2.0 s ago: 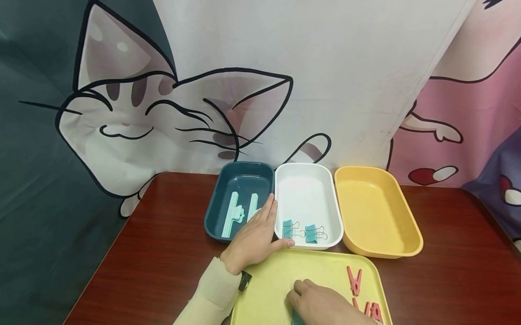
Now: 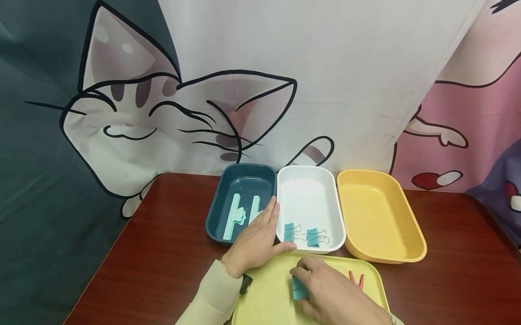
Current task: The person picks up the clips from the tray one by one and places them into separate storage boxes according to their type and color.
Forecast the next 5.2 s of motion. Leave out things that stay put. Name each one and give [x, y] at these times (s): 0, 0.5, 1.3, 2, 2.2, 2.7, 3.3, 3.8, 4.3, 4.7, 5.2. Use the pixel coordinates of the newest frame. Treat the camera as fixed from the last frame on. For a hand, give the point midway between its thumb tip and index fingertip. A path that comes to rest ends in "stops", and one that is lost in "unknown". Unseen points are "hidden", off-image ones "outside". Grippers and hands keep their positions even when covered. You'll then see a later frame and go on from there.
teal binder clip: [300, 288] [303, 273] [305, 255] [307, 240] [307, 235] [307, 225] [309, 217] [306, 215] [304, 213] stops
right hand: [294, 293] [296, 274] [300, 255] [303, 240] [303, 235] [305, 226] [306, 218] [303, 216] stops

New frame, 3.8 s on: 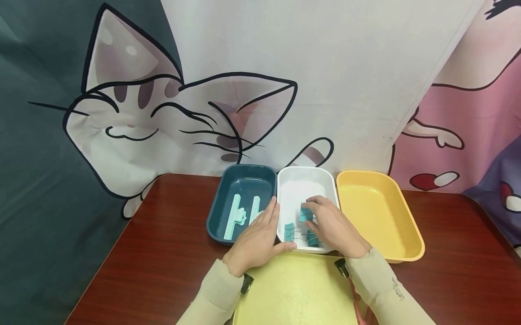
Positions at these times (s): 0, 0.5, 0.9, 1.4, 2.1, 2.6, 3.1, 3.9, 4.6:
right hand: [304, 216] [303, 214] [301, 215] [300, 215] [298, 217] [298, 215] [300, 213] [304, 213] [317, 213]

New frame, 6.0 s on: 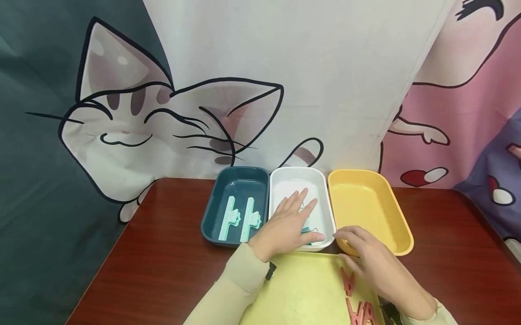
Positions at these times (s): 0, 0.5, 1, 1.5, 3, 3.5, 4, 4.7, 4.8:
pink clothespin: [348, 283] [348, 283] [348, 283] [346, 286] [345, 277] [346, 272] [346, 267] [349, 256] [348, 254]
left hand: [320, 218] [337, 222] [348, 230] [346, 228] stops
right hand: [336, 248] [341, 271] [342, 281] [336, 281] [345, 281] [347, 277] [346, 271] [349, 258] [350, 256]

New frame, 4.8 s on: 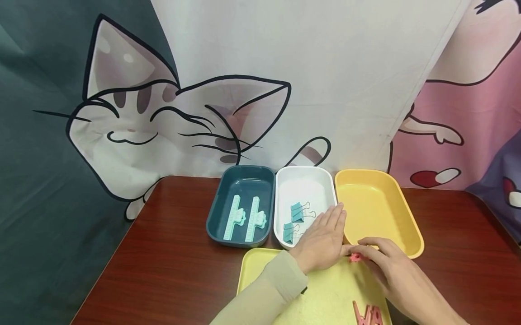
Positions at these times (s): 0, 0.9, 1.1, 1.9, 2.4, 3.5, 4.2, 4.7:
pink clothespin: [357, 257] [363, 244] [364, 242] [366, 236] [368, 234] [364, 239] stops
right hand: [358, 260] [362, 246] [361, 244] [364, 237] [370, 237] [365, 244] stops

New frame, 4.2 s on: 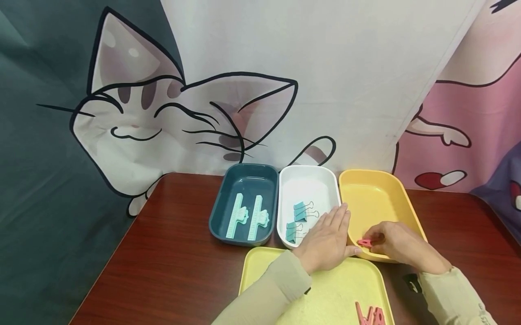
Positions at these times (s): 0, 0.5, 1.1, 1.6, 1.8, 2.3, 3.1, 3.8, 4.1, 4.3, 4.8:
right hand: [368, 248] [368, 248] [370, 243] [372, 238] [373, 238] [374, 243] [371, 258] [364, 297] [361, 306] [364, 312] [357, 324]

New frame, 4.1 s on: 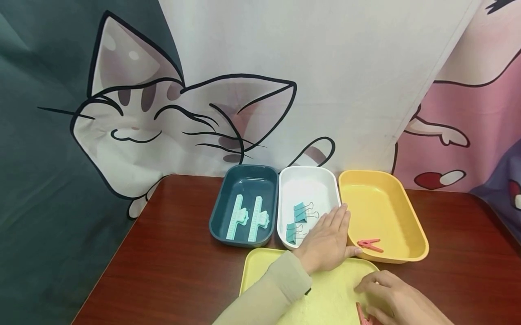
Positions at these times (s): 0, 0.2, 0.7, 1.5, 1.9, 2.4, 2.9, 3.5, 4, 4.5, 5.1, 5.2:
pink clothespin: [364, 319] [364, 319] [364, 319] [358, 316] [359, 317] [356, 317] [355, 314] [355, 309] [356, 300] [358, 290] [360, 284] [360, 282]
right hand: [362, 306] [364, 312] [358, 324] [351, 314] [349, 321] [351, 318] [350, 318] [351, 314] [352, 307] [356, 300] [358, 292] [358, 290]

